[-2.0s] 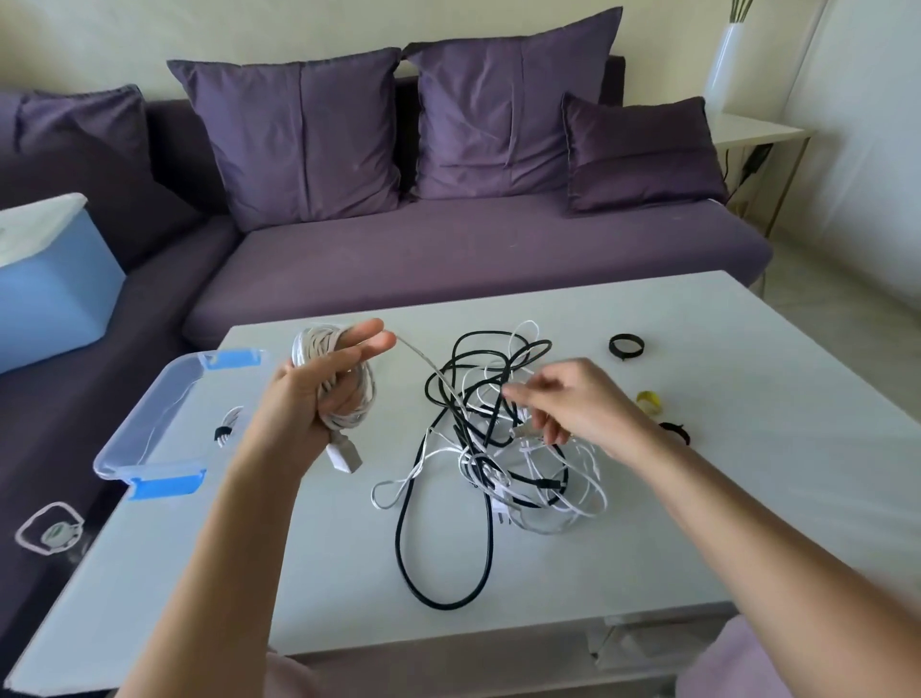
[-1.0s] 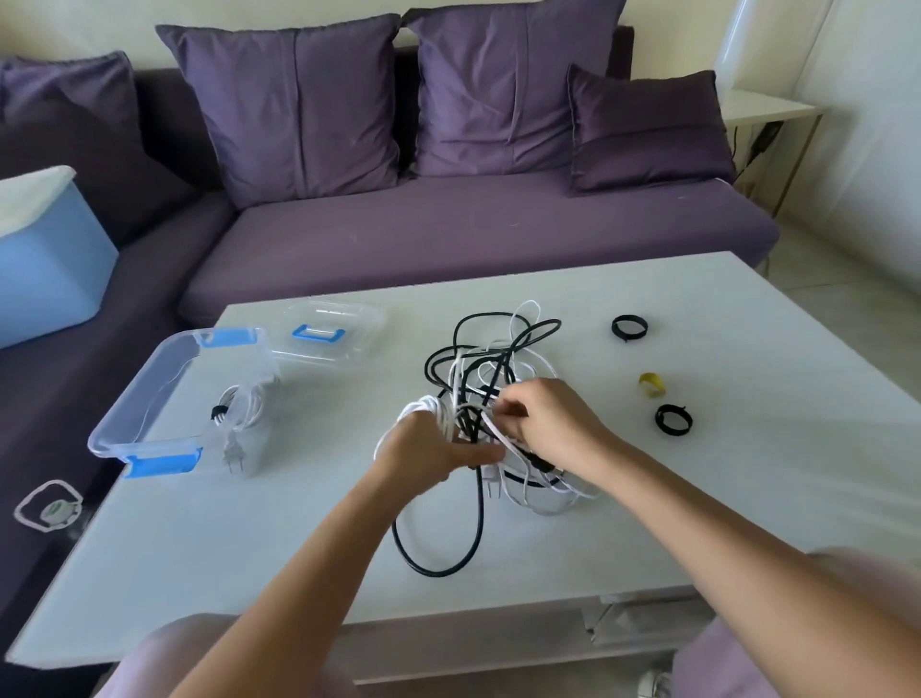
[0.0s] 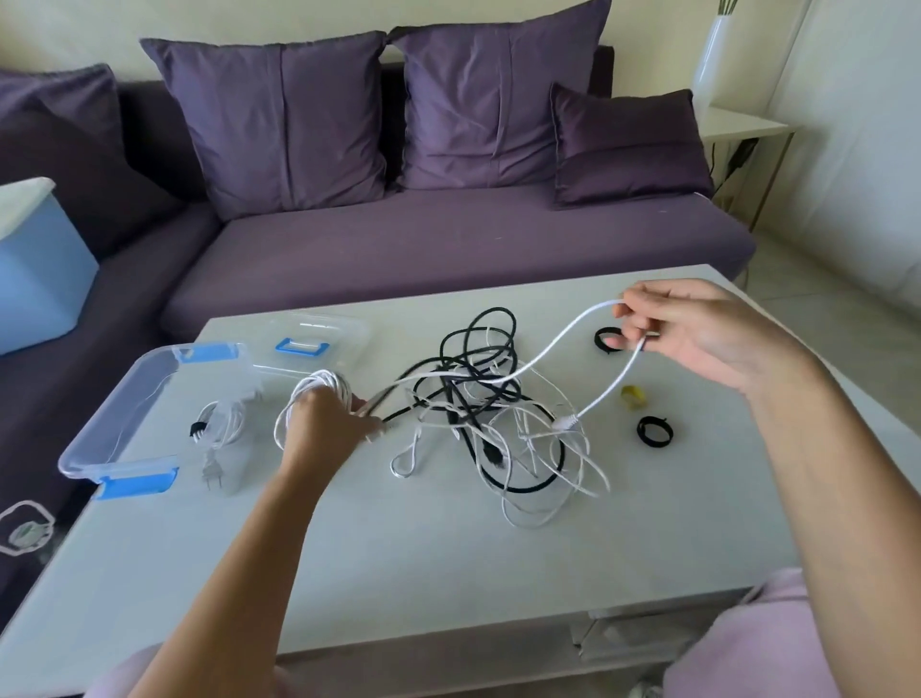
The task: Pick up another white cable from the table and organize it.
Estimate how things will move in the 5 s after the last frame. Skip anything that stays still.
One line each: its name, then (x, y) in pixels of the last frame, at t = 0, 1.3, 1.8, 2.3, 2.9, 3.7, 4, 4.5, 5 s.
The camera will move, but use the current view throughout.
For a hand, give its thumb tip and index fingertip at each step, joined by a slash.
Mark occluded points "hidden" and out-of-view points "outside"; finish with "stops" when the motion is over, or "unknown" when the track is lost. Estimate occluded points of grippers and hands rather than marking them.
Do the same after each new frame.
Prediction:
thick white extension cable: (317, 394) (310, 365) (419, 458) (318, 358) (269, 347) (364, 465) (337, 403) (349, 412) (418, 487)
left hand: (374, 416)/(352, 417) (324, 323)/(344, 335) (452, 444)/(452, 476) unknown
right hand: (620, 295)/(620, 315) (544, 367)/(520, 362) (499, 312)/(495, 335) (528, 336)/(528, 333) (461, 437)/(463, 447) (539, 339)/(545, 352) (468, 391)/(493, 411) (398, 471)/(384, 449) (398, 467)/(419, 448)

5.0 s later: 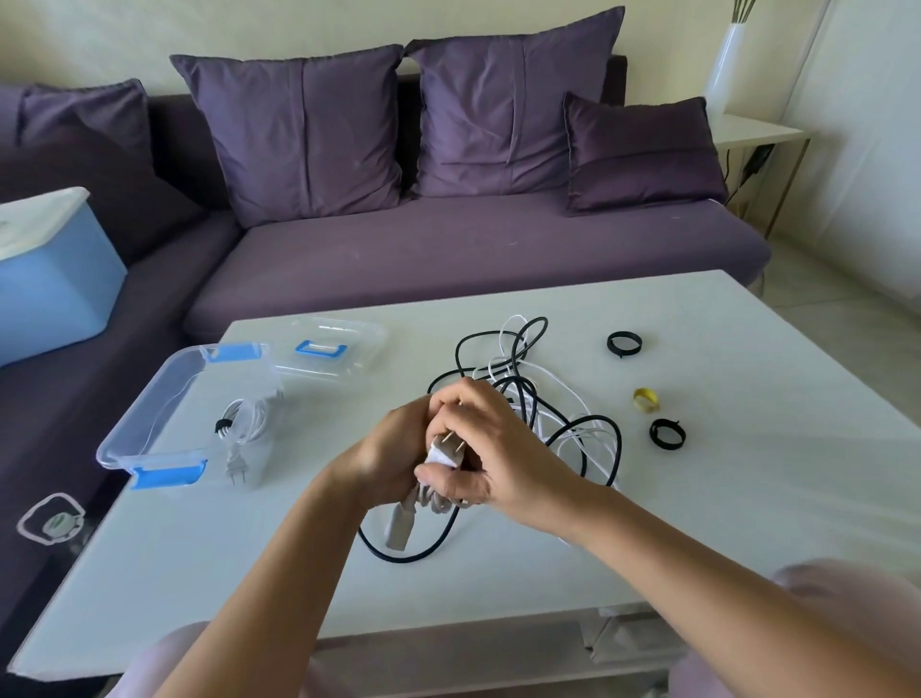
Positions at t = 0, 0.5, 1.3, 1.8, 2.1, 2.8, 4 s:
thick white extension cable: (436, 479) (470, 453) (519, 429) (493, 407) (470, 399) (445, 392) (441, 403)
black velcro cable tie: (623, 343) (623, 343) (623, 343) (623, 343) (626, 339) (592, 264) (483, 383)
left hand: (446, 421)/(457, 444) (476, 406)/(486, 452) (521, 390)/(507, 439) (487, 371)/(482, 406) (453, 367)/(464, 399) (435, 356)/(440, 392) (470, 403)/(439, 417)
right hand: (418, 459)/(437, 442) (468, 385)/(484, 389) (506, 350)/(513, 379) (648, 373)/(650, 355) (639, 364)/(630, 334) (596, 259)/(596, 272) (474, 395)/(467, 390)

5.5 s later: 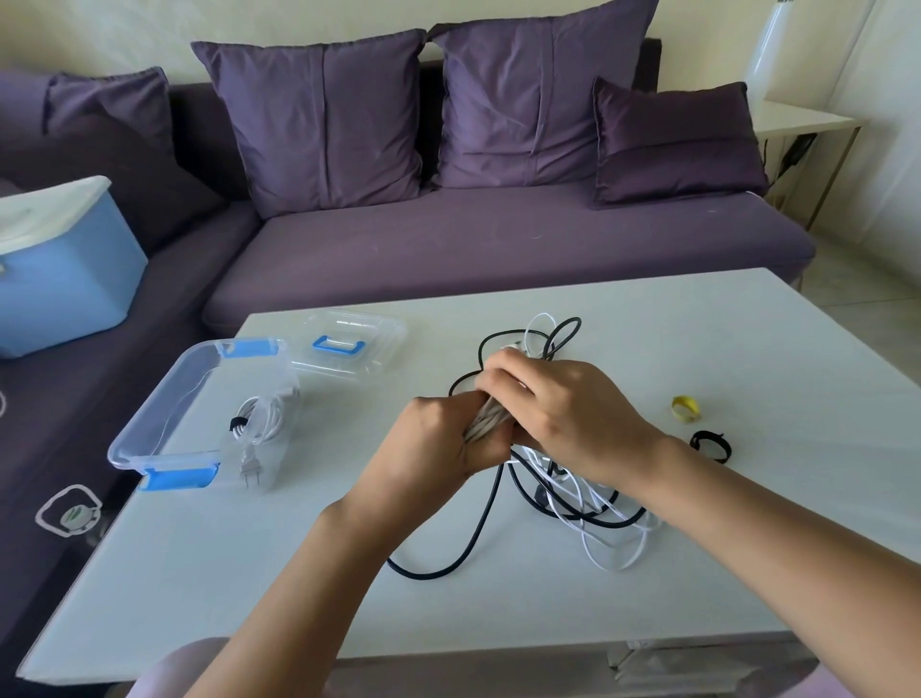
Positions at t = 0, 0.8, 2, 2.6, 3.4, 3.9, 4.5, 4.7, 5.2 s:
thick white extension cable: (489, 414) (500, 393) (500, 398) (504, 386) (552, 434) (494, 413) (494, 427) (486, 423) (502, 451)
black velcro cable tie: hidden hidden hidden (550, 385) (597, 413) (489, 387) (489, 405) (504, 394) (488, 397)
left hand: (507, 423)/(465, 441) (507, 406)/(493, 384) (504, 383)/(509, 363) (511, 404)/(512, 355) (554, 451)/(547, 396) (511, 400)/(487, 393) (467, 364)/(461, 405) (464, 368)/(465, 403) (492, 400)/(483, 428)
right hand: (517, 382)/(495, 389) (516, 363)/(510, 362) (512, 366)/(484, 339) (530, 351)/(499, 349) (566, 413)/(540, 407) (493, 393)/(500, 381) (477, 401)/(476, 383) (482, 408)/(475, 396) (522, 418)/(532, 423)

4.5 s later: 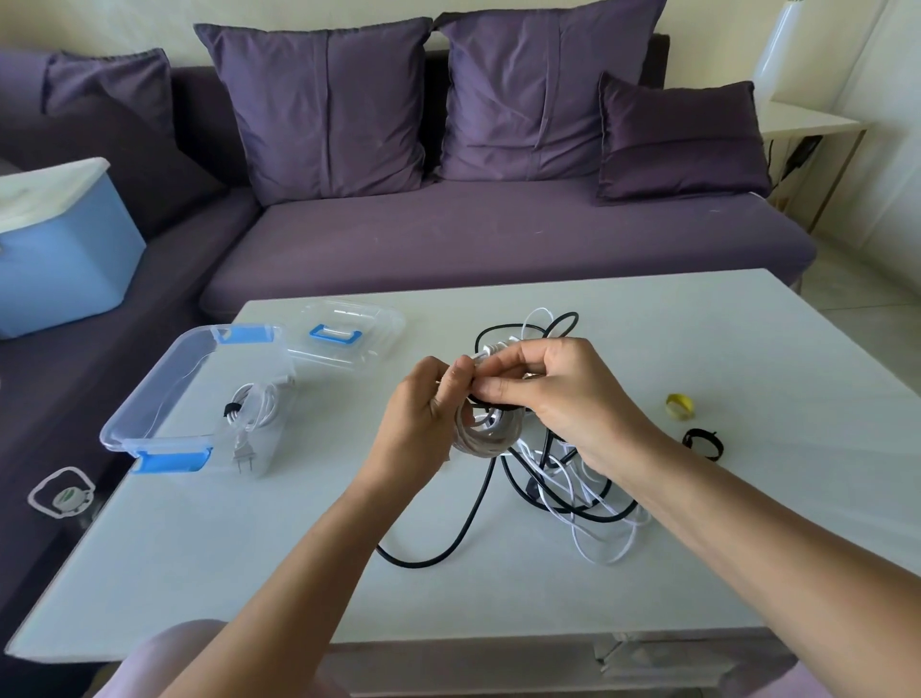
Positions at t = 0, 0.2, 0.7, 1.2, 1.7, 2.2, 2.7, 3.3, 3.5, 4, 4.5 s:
thick white extension cable: (486, 417) (479, 414) (495, 443) (501, 482) (519, 477) (514, 463) (501, 461) (501, 468) (501, 465) (495, 456) (481, 446)
black velcro cable tie: (482, 396) (498, 385) (483, 388) (516, 453) (525, 429) (506, 428) (498, 420) (507, 413) (507, 412) (495, 424) (471, 439)
left hand: (462, 354)/(455, 395) (459, 358)/(459, 394) (486, 392)/(476, 419) (508, 466)/(500, 452) (535, 444)/(511, 454) (500, 406)/(485, 446) (494, 386)/(470, 445) (501, 402)/(473, 444) (501, 403)/(477, 424) (505, 396)/(466, 432) (465, 378)/(454, 428)
right hand: (470, 391)/(470, 373) (475, 398)/(468, 386) (515, 410)/(525, 415) (508, 445)/(506, 444) (514, 435)/(512, 426) (498, 400)/(489, 413) (479, 442)/(482, 418) (488, 442)/(483, 421) (497, 437)/(481, 413) (507, 442)/(479, 398) (470, 406)/(475, 408)

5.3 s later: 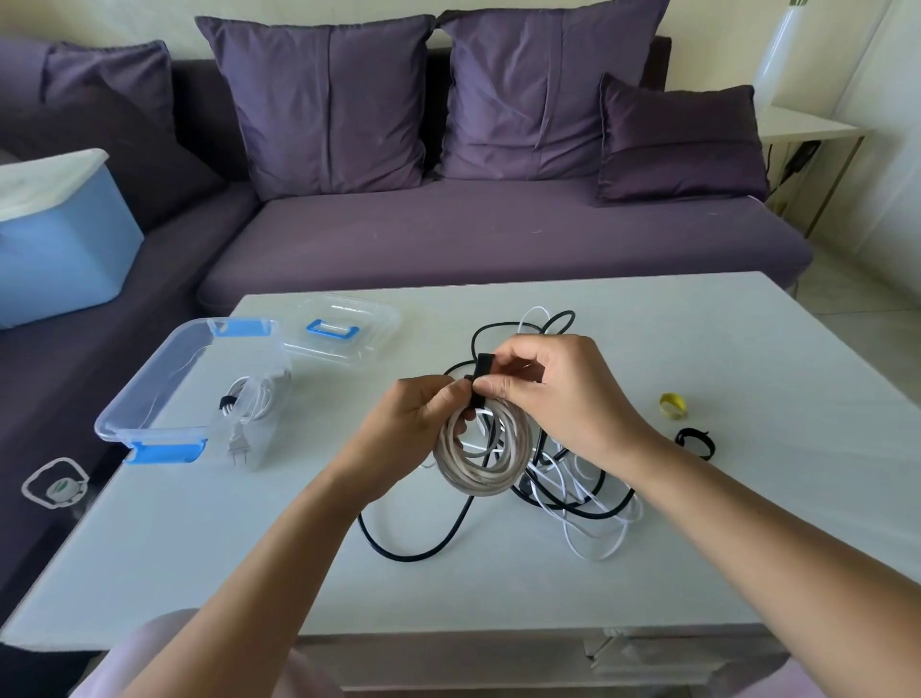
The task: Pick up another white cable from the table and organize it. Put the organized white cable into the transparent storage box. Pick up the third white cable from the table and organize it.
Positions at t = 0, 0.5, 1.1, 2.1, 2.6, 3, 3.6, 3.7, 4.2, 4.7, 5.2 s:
thick white extension cable: (484, 443) (489, 449) (490, 470) (219, 389) (203, 408) stops
black velcro cable tie: (481, 377) (477, 404) hidden (208, 360) (193, 399) stops
black cable: (538, 475) (538, 475) (538, 475) (538, 475) (509, 440) (601, 406) (579, 385) (570, 387) (769, 386) (640, 366) (439, 336)
thin white power cable: (573, 486) (573, 486) (573, 486) (573, 486) (573, 486) (573, 486) (573, 486) (573, 486) (573, 486) (573, 486) (686, 351)
left hand: (463, 378)/(469, 423) (464, 384)/(478, 428) (478, 393)/(471, 444) (191, 387)/(179, 387) (461, 402)/(457, 382) (444, 342)/(437, 376) (257, 298)/(267, 321) (310, 322)/(320, 348) (634, 438)/(587, 321) (537, 275)/(558, 287) (315, 212)/(329, 207)
right hand: (475, 383)/(487, 383) (476, 379)/(471, 380) (468, 363)/(498, 423) (476, 417)/(482, 399) (525, 392)/(512, 395) (586, 290)/(619, 313) (729, 210)/(736, 272) (691, 258)/(716, 288) (594, 306)/(590, 341) (609, 365)/(648, 330) (681, 339)/(701, 348)

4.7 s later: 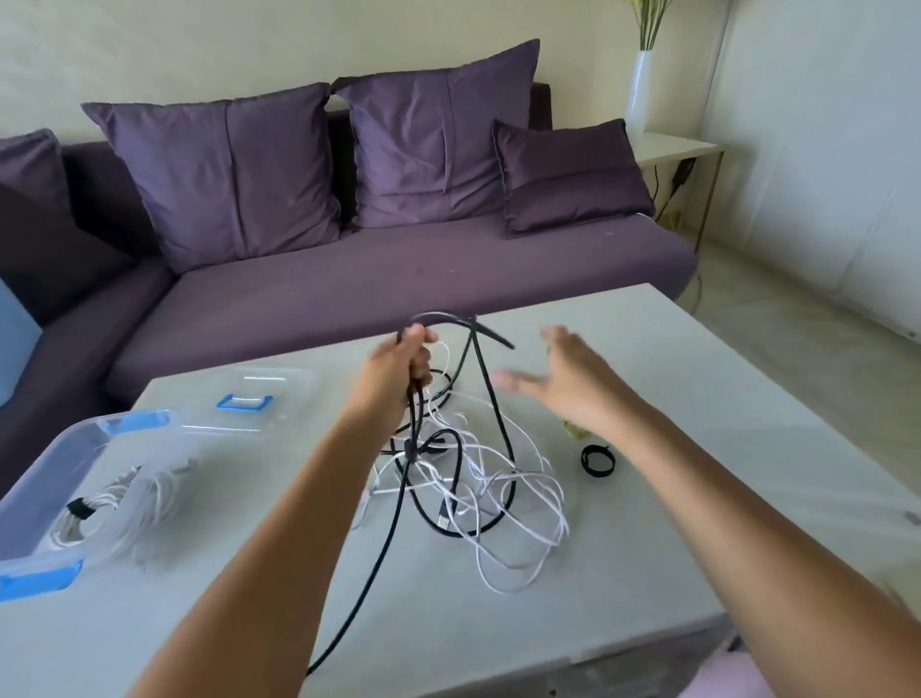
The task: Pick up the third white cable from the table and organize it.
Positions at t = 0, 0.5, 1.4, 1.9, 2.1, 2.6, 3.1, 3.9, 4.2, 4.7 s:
black cable: (432, 432) (287, 417) (278, 523) stops
thin white power cable: (482, 489) (490, 405) (512, 429) (448, 458) (489, 419) (486, 435) (459, 444) (462, 451) (464, 449) (465, 420)
left hand: (413, 328)/(430, 339) (181, 299)/(192, 294) (430, 495)/(437, 482) (385, 394)/(361, 430) (246, 332)/(215, 370) (331, 452)/(362, 418) (251, 425)/(238, 395) (279, 427)/(295, 406) (311, 438)/(337, 438) (366, 458)/(312, 521)
right hand: (489, 404)/(528, 362) (557, 366)/(575, 372) (591, 370)/(576, 358) (433, 491)/(448, 483) (516, 354)/(548, 359) (512, 413)/(501, 403) (401, 458)/(404, 463) (376, 517)/(396, 520) (358, 532)/(366, 538) (510, 338)/(491, 332)

